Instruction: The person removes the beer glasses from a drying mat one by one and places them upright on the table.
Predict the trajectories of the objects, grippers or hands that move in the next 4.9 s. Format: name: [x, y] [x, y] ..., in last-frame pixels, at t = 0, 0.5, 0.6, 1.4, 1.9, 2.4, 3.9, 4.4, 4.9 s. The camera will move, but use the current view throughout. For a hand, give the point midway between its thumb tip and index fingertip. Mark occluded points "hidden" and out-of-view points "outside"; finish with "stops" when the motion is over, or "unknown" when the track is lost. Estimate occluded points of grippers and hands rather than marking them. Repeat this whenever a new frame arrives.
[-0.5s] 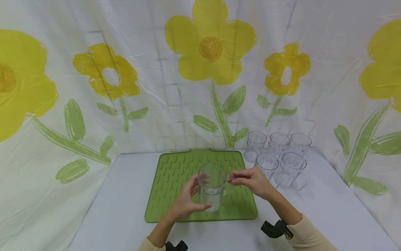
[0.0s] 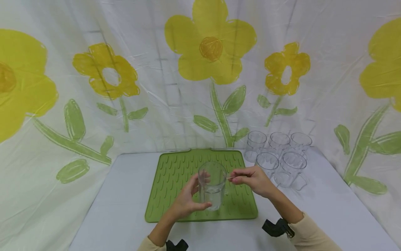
clear beer glass with handle: [212, 185] [215, 180] [218, 175] [247, 148] [264, 139] [284, 136] [332, 147] [325, 162] hidden
left hand: [207, 188] [204, 185] [202, 185] [176, 190] [157, 197] [151, 209] stops
right hand: [229, 177] [232, 171] [235, 169] [265, 151] [284, 144] [304, 143] [350, 156] [342, 172] unknown

